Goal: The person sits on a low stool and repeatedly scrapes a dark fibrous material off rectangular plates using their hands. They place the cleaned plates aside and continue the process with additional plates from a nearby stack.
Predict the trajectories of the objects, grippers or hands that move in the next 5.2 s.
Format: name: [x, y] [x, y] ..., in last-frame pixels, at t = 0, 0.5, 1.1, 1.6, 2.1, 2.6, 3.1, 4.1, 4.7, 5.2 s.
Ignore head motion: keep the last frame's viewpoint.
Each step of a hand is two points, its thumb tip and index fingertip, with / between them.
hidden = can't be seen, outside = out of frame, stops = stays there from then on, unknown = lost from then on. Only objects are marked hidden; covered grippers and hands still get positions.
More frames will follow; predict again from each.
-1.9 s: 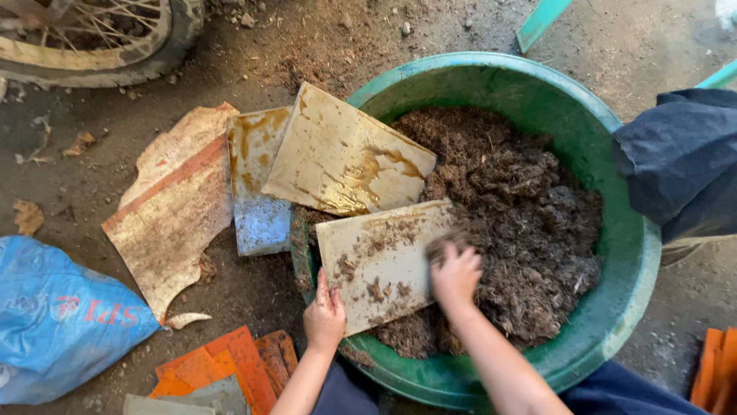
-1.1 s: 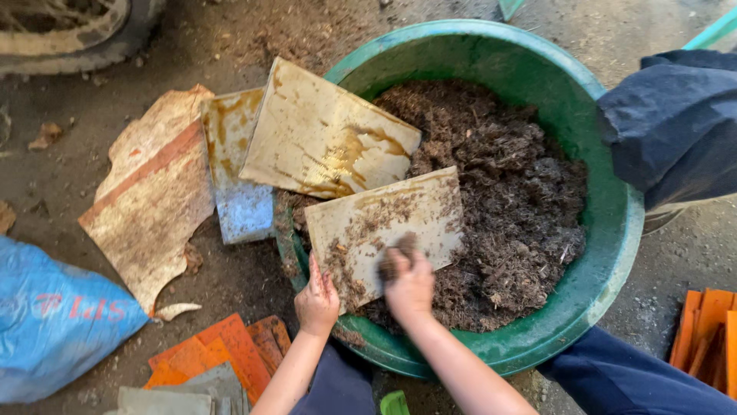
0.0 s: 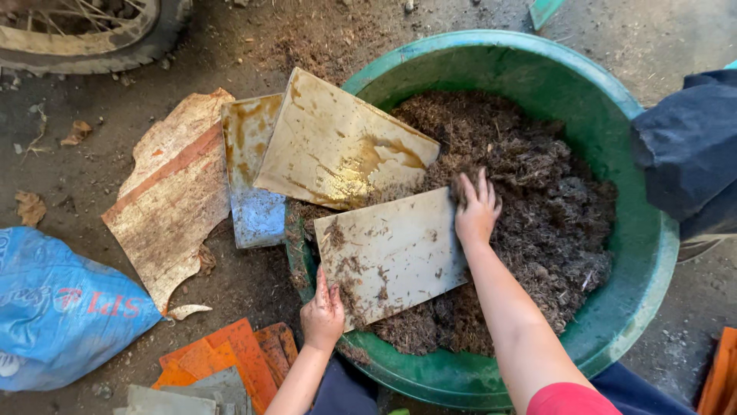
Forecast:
rectangular metal plate: [391, 255] [402, 242] [406, 244] [400, 250] [391, 250] [393, 250] [398, 250] [392, 254] [398, 253] [426, 264]
clump of dark brown fibre: [466, 184] [432, 264] [348, 237] [432, 210] [378, 196] [374, 215] [390, 276] [387, 273] hidden hidden
left hand: [335, 289]/[318, 266] [344, 273]/[329, 253] [345, 278]/[332, 256] [343, 278]/[327, 257] [334, 283]/[318, 262] [314, 274]/[318, 254] [304, 280]/[327, 256] [293, 288]/[324, 260] [340, 273]/[329, 256] [347, 293]/[381, 283]
right hand: [461, 204]/[459, 175] [427, 278]/[432, 251] [350, 237]/[344, 222] [427, 208]/[425, 197] [378, 217]/[372, 202] [371, 226]/[375, 206] [380, 280]/[369, 271] [379, 285]/[383, 263] [490, 235]/[493, 203] [502, 245]/[507, 197]

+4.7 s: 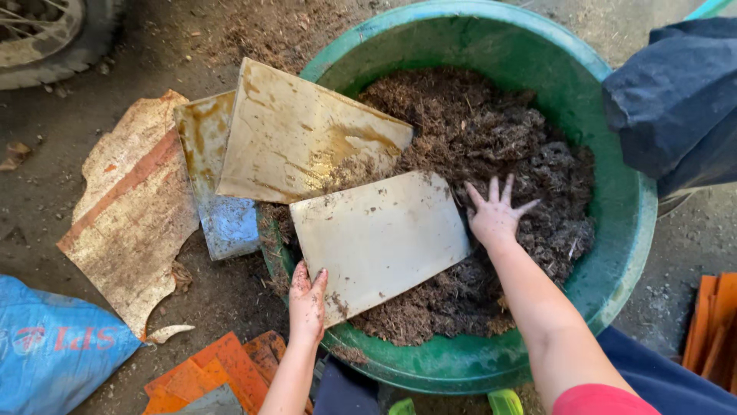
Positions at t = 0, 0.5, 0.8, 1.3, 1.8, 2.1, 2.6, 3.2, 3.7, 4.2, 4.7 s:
rectangular metal plate: [381, 242] [409, 252] [375, 275] [368, 272] [364, 271] [367, 270] [369, 267] [366, 261] [369, 260] stops
clump of dark brown fibre: hidden hidden hidden [439, 218] [432, 186] [345, 244] [453, 207] [412, 247] [457, 205] [384, 212] [373, 253]
left hand: [323, 270]/[310, 254] [331, 292]/[364, 277] [315, 299]/[278, 276] [296, 290]/[291, 273] [312, 293]/[294, 275] [310, 294]/[293, 277] [310, 292]/[292, 275] [304, 289]/[284, 272] [308, 286]/[289, 269] [315, 284]/[297, 267] [324, 284]/[297, 266]
right hand: [471, 212]/[471, 180] [483, 221]/[483, 172] [486, 227]/[484, 183] [432, 241]/[437, 206] [405, 194]/[417, 180] [341, 241]/[344, 229] [438, 208]/[445, 199] [395, 277]/[382, 249] [450, 222]/[444, 196] [372, 222]/[371, 202] [367, 263]/[353, 252]

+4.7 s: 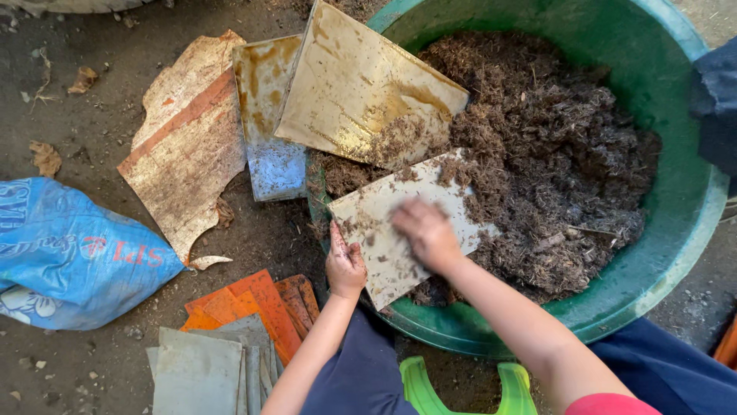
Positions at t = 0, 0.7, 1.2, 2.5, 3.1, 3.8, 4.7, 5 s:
clump of dark brown fibre: [408, 218] [381, 180] [343, 214] [429, 205] [373, 286] [529, 236] [455, 220] [416, 244]
left hand: [356, 240]/[332, 220] [354, 240]/[332, 221] [352, 242]/[332, 223] [342, 236]/[333, 218] [343, 233]/[331, 213] [348, 234]/[334, 207] stops
right hand: [400, 226]/[388, 214] [370, 194]/[367, 187] [339, 203]/[338, 199] [424, 207]/[427, 199] [382, 296]/[376, 290] [509, 256]/[533, 220] [441, 245]/[438, 218] [420, 253]/[410, 236]

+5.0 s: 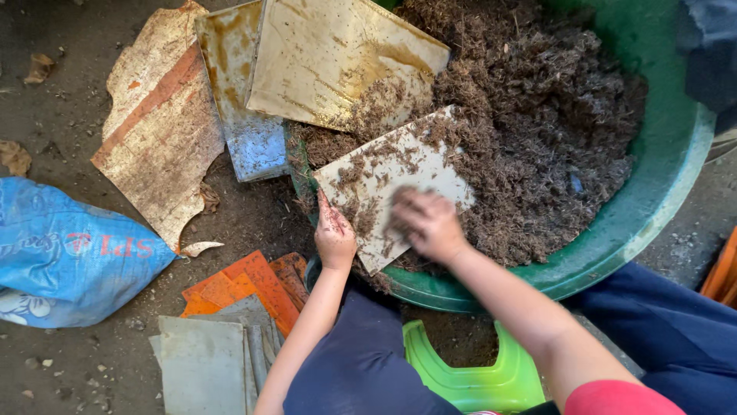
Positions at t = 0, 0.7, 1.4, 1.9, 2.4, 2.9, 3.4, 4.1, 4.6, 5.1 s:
rectangular metal plate: [394, 187] [398, 182] [404, 176] [403, 177] [402, 180] [411, 173] [447, 140] [490, 165] [390, 193] outside
clump of dark brown fibre: [405, 211] [358, 160] [404, 195] [399, 182] [436, 112] [395, 209] hidden hidden hidden hidden
left hand: [337, 211]/[317, 185] [339, 215]/[323, 189] [341, 211]/[324, 189] [339, 209]/[320, 186] [338, 210]/[306, 190] [329, 194]/[297, 172] [370, 102]/[358, 66] [410, 91]/[404, 70] [230, 68]/[226, 39] outside
right hand: [410, 219]/[399, 204] [368, 172]/[348, 150] [398, 220]/[400, 184] [403, 199]/[395, 172] [416, 130]/[415, 121] [402, 224]/[397, 188] [513, 145]/[503, 122] [530, 124]/[523, 93] [549, 120]/[532, 77] [542, 95]/[532, 59]

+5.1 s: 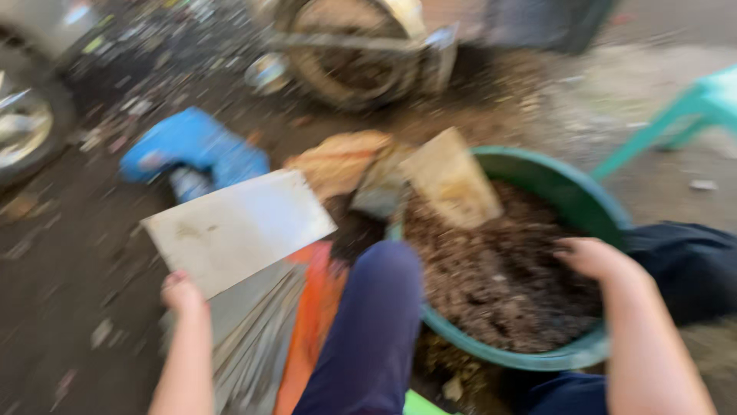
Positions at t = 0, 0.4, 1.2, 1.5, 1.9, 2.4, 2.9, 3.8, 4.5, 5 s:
rectangular metal plate: [240, 228] [202, 308] [297, 242] stops
grease-streaked rectangular metal plate: [450, 179] [450, 179] [450, 179] [450, 179] [450, 179] [466, 203] [450, 208] [429, 283] [425, 287] [417, 283]
clump of dark brown fibre: hidden hidden hidden hidden hidden hidden hidden [426, 269] [421, 260] [489, 278]
left hand: [179, 259]/[187, 261] [160, 367]/[163, 365] [393, 181]/[396, 178] [409, 174]/[408, 170] [414, 182]/[406, 162] [450, 191]/[438, 184] [415, 193]/[405, 196] [384, 274]/[373, 266] [379, 283]/[368, 274] [375, 283]/[366, 273]
right hand: [549, 254]/[549, 239] [537, 262]/[539, 247] [464, 349]/[479, 320] [457, 354]/[473, 330] [457, 354]/[471, 331] [456, 354]/[473, 329] [460, 363]/[468, 335] [411, 273]/[424, 255] [410, 260]/[431, 259] [474, 274]/[483, 270]

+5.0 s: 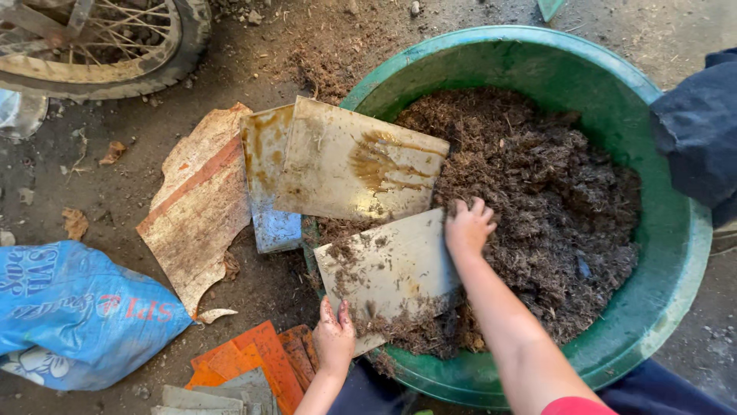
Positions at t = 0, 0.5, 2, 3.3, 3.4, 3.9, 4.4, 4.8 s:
grease-streaked rectangular metal plate: [388, 274] [387, 269] [406, 271] [396, 261] [396, 258] [393, 251] [385, 264] [388, 264]
clump of dark brown fibre: [463, 207] [411, 270] [397, 303] [366, 278] [368, 292] [386, 285] hidden hidden
left hand: [342, 306]/[325, 296] [335, 300]/[317, 292] [342, 309]/[337, 296] [332, 284]/[328, 276] [332, 277]/[332, 273] [333, 261]/[338, 269] [397, 221]/[384, 205] [413, 208]/[401, 201]
right hand: [445, 214]/[451, 201] [399, 286]/[394, 267] [397, 310]/[380, 305] [366, 298]/[356, 282] [369, 313]/[356, 297] [388, 307]/[374, 292] [470, 258]/[460, 236] [478, 253]/[481, 230]

